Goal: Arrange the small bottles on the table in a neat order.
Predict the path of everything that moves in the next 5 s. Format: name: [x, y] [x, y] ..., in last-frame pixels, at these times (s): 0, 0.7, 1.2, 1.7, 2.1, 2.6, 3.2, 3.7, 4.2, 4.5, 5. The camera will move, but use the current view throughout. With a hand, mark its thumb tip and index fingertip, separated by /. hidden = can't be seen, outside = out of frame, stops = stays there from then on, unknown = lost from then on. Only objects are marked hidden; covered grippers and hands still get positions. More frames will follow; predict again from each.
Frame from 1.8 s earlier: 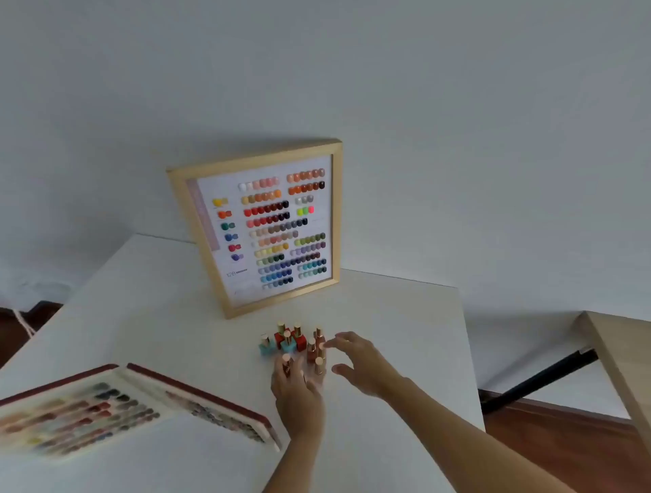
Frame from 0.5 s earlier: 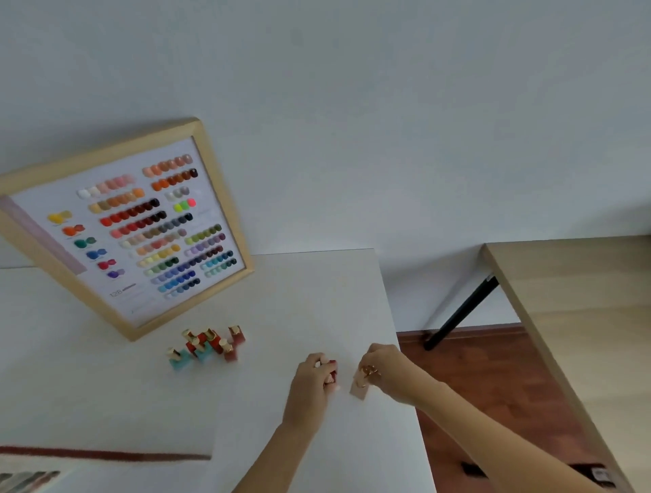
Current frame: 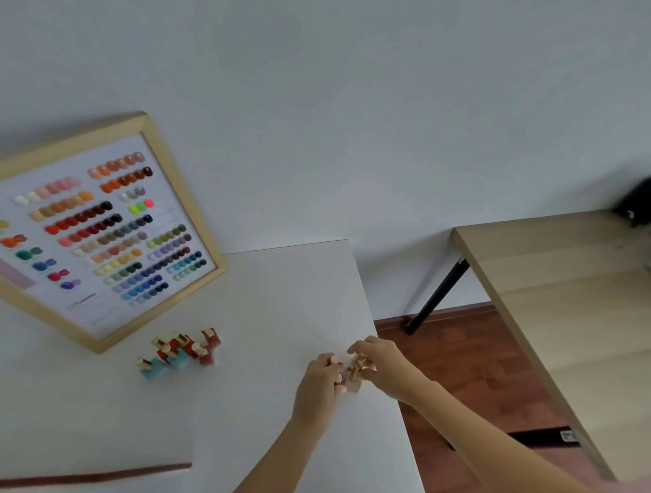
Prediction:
pair of teal nail polish bottles: [164, 364] [164, 364] [159, 364] [161, 369] [215, 373] [310, 344] [331, 348] stops
pair of dusty pink nail polish bottles: [209, 348] [209, 348] [207, 347] [218, 355] [271, 343] [339, 336] [350, 344] stops
bright red nail polish bottle: [164, 350] [164, 350] [164, 350] [164, 350] [164, 350] [164, 350] [164, 350] [164, 350] [164, 350] [167, 345] [206, 331]
bright red nail polish bottle: [189, 347] [189, 347] [189, 347] [189, 347] [189, 347] [189, 347] [189, 347] [189, 347] [189, 347] [189, 346] [231, 336]
left hand: [338, 381]/[344, 374] [209, 347]/[199, 336] [175, 351]/[163, 352] [171, 360]/[157, 363] [219, 372]/[210, 368] [310, 340]/[303, 331] [331, 349]/[329, 332] [263, 348]/[272, 336] [158, 344]/[145, 329] [159, 346]/[151, 336] [200, 330]/[192, 320]
right hand: [360, 372]/[348, 351] [284, 328]/[271, 316] [196, 355]/[190, 341] [213, 345]/[209, 346] [268, 332]/[269, 332] [337, 325]/[337, 319] [343, 335]/[346, 327] [335, 297]/[338, 294] [217, 324]/[213, 316] [191, 336]/[179, 329] [224, 320]/[225, 316]

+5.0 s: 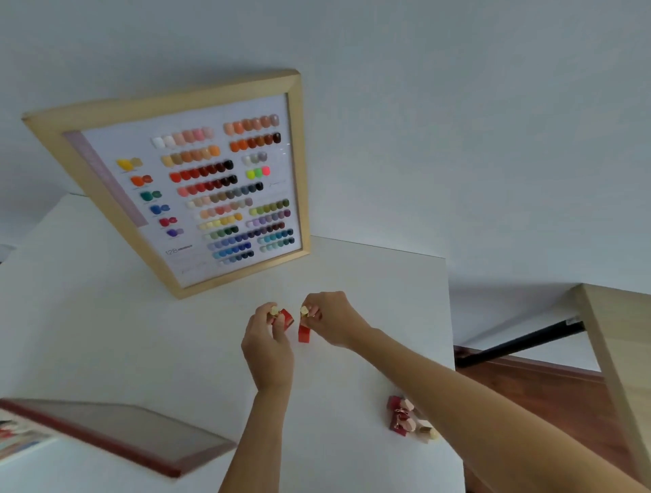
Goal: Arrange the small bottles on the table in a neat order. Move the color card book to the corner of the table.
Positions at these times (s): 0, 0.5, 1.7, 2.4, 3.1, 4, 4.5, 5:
open color card book: [71, 427] [71, 427] [71, 427] [71, 427] [76, 409] outside outside outside
bright red nail polish bottle: [283, 318] [396, 330] [401, 353] stops
bright red nail polish bottle: [304, 330] [417, 340] [420, 364] stops
left hand: [280, 318]/[275, 304] [403, 323]/[399, 315] [398, 334]/[391, 310] [150, 370]/[145, 325] outside outside outside outside
right hand: [304, 315]/[306, 309] [428, 328]/[430, 321] [425, 347]/[425, 333] [233, 375]/[243, 364] [104, 446]/[112, 433] outside outside outside

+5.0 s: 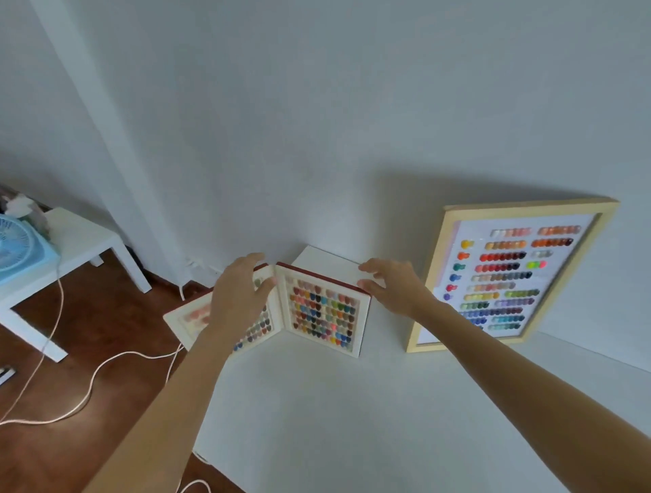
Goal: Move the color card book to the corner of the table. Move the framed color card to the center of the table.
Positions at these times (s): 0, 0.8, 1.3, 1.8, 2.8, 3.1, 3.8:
wooden framed color card: [503, 278] [499, 279] [488, 274] [498, 271] [503, 266] [506, 266] [499, 261]
left hand: [274, 275]/[264, 254] [457, 291]/[435, 253] [436, 276]/[428, 256] [438, 255]/[436, 240] [444, 246]/[444, 232] [450, 247]/[441, 229] [535, 331]/[526, 305]
right hand: [358, 279]/[358, 268] [580, 297]/[583, 289] [558, 288]/[570, 279] [575, 295]/[584, 291] [578, 297]/[590, 293] [577, 305]/[599, 294] outside

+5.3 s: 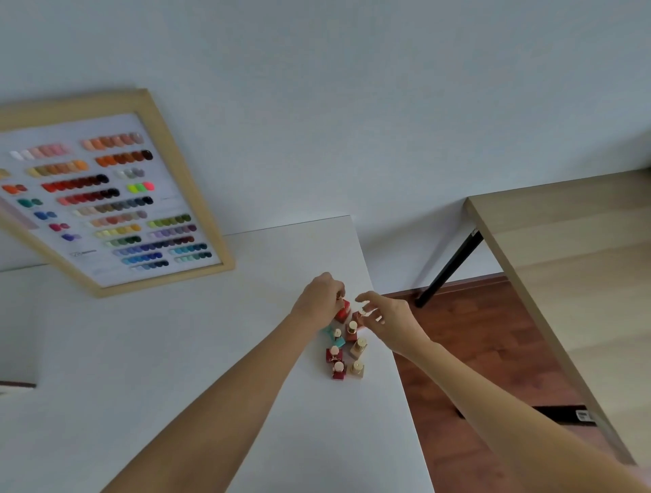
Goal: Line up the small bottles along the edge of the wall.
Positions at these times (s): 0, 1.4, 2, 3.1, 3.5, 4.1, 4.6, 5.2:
pair of dusty pink nail polish bottles: [353, 326] [349, 328] [341, 241] [342, 222] [343, 216] stops
bright red nail polish bottle: [340, 304] [324, 302] [318, 244] [322, 217] [326, 213] stops
bright red nail polish bottle: [343, 314] [323, 309] [318, 251] [325, 229] [328, 222] stops
left hand: [341, 297]/[341, 290] [322, 296]/[325, 288] [310, 240]/[318, 236] [327, 236]/[316, 219] [329, 226]/[326, 228] [330, 230]/[325, 227] [304, 296]/[306, 276] [314, 334]/[325, 328]
right hand: [362, 316]/[358, 304] [353, 319]/[347, 312] [352, 231]/[343, 233] [346, 234]/[351, 214] [348, 225]/[344, 226] [346, 229]/[349, 217] [377, 304]/[362, 293] [363, 354]/[361, 347]

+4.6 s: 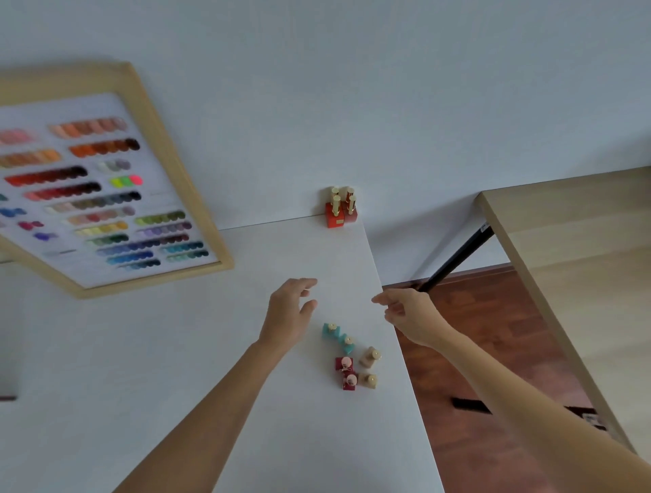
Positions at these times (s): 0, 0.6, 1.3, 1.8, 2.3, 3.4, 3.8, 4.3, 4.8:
pair of teal nail polish bottles: [339, 337] [340, 346] [340, 349] [337, 339] [299, 277] [304, 239] [304, 227] [306, 219] [308, 218]
pair of beige nail polish bottles: [369, 369] [371, 368] [372, 368] [374, 355] [338, 279] [319, 235] [320, 221] [321, 215] [322, 214]
left hand: [312, 302]/[315, 280] [324, 345]/[335, 338] [326, 355]/[350, 344] [329, 354]/[345, 333] [302, 287]/[300, 269] [321, 244]/[303, 233] [320, 230]/[305, 223] [317, 228]/[306, 217] [315, 241]/[296, 225]
right hand: [391, 311]/[374, 299] [377, 367]/[374, 358] [368, 394]/[372, 359] [368, 374]/[370, 353] [336, 291]/[335, 275] [349, 232]/[364, 209] [339, 229]/[350, 212] [343, 219]/[347, 216] [350, 237]/[362, 216]

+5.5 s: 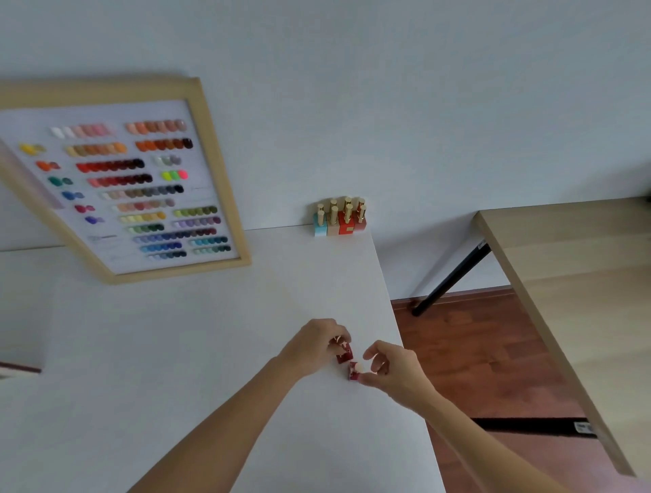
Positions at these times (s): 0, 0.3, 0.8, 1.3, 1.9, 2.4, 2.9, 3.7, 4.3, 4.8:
dark red nail polish bottle: [344, 353] [322, 342] [307, 288] [301, 234] [302, 228] [305, 223] [305, 222] [308, 219] [308, 216] hidden
dark red nail polish bottle: [354, 372] [353, 372] [339, 305] [312, 245] [303, 233] [305, 232] stops
left hand: [341, 346]/[349, 340] [316, 335]/[321, 325] [302, 277]/[306, 270] [295, 224]/[300, 219] [291, 235]/[296, 215] [308, 233]/[304, 228] [310, 231]/[306, 229] [317, 233]/[309, 228] [306, 237]/[290, 223] [227, 253]/[215, 236]
right hand: [357, 378]/[365, 364] [350, 366]/[356, 363] [344, 296]/[346, 288] [319, 237]/[318, 231] [311, 227]/[304, 221] [360, 230]/[370, 208] [354, 228]/[365, 215] [360, 227]/[358, 224] [358, 236]/[372, 218] [296, 239]/[303, 221]

